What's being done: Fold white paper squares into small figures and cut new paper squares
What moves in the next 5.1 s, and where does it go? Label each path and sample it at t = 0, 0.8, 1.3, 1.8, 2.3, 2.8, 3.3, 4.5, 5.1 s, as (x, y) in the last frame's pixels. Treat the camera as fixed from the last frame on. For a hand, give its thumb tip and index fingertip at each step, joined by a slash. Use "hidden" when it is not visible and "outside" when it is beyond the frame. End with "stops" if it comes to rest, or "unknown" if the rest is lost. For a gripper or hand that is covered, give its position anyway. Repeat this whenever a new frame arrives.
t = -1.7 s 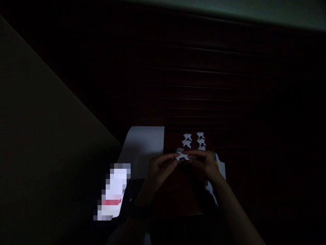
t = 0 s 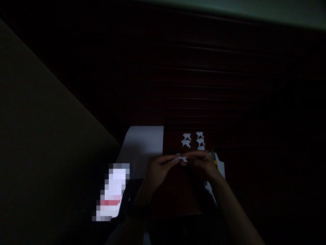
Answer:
right hand: (189, 161)/(184, 156) (183, 162)/(183, 158) (182, 159)/(183, 157) (181, 160)/(182, 157) (182, 160)/(183, 156) (182, 158)/(183, 157) (180, 162)/(181, 149) (181, 161)/(181, 156) (181, 162)/(180, 156)

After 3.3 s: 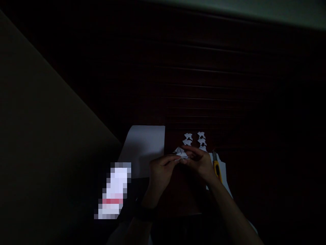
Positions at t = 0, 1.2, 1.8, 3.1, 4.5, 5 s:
right hand: (182, 162)/(183, 149) (183, 161)/(183, 156) (183, 162)/(181, 156) (181, 160)/(182, 156) (181, 158)/(180, 158) (180, 158)/(179, 156)

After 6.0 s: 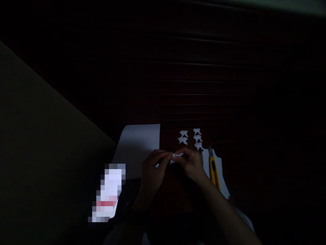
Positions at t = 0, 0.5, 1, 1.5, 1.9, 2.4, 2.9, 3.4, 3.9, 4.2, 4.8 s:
left hand: (169, 156)/(171, 153) (164, 161)/(166, 160) (169, 161)/(167, 161) (169, 167)/(170, 166) (167, 171)/(172, 165) (169, 169)/(169, 164) (173, 164)/(174, 151) (177, 162)/(179, 154) (171, 155)/(174, 150) (173, 155)/(175, 157) (173, 156)/(174, 160)
right hand: (174, 156)/(173, 156) (175, 159)/(170, 158) (175, 160)/(168, 155) (173, 160)/(169, 157) (173, 161)/(167, 160) (171, 162)/(167, 160) (175, 158)/(172, 158) (175, 159)/(176, 160) (174, 156)/(173, 153) (173, 160)/(174, 152) (175, 158)/(176, 153)

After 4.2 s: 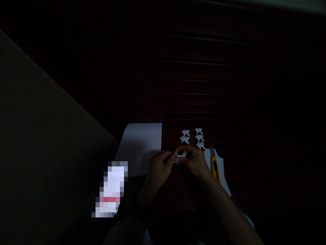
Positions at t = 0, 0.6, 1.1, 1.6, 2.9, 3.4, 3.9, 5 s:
folded white paper figure: (180, 157) (179, 159) (178, 158) (178, 159) (174, 153) (177, 153) (176, 152) (177, 155)
left hand: (176, 154)/(178, 156) (175, 155)/(176, 159) (176, 155)/(177, 160) (176, 155)/(174, 162) (174, 150)/(176, 152) (180, 156)/(177, 155) (181, 157)/(175, 149) (180, 160)/(176, 151)
right hand: (176, 159)/(177, 151) (178, 157)/(179, 152) (180, 153)/(180, 148) (180, 154)/(183, 147) (182, 150)/(180, 146) stops

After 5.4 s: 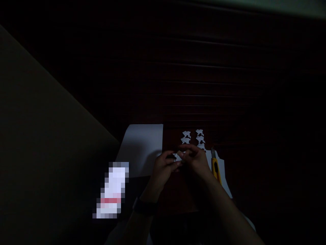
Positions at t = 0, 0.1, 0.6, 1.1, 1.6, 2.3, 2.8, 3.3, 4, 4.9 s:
folded white paper figure: (178, 157) (178, 158) (179, 159) (180, 160) (180, 168) (181, 167) (181, 164) (179, 163) stops
thin dark pen: hidden hidden hidden hidden hidden (205, 155) (201, 143) (195, 149) (188, 153) (184, 155)
left hand: (181, 162)/(177, 153) (182, 162)/(177, 153) (182, 163)/(178, 157) (184, 165)/(181, 159) (168, 163)/(169, 157) (178, 174)/(180, 168) (182, 182)/(188, 170) (187, 184)/(189, 172) stops
right hand: (180, 152)/(180, 147) (180, 153)/(180, 147) (181, 154)/(179, 151) (181, 153)/(181, 155) (183, 158)/(183, 156) (207, 165)/(204, 155) (207, 152)/(206, 146) (184, 151)/(184, 156) (180, 156)/(181, 159) (179, 158)/(180, 161)

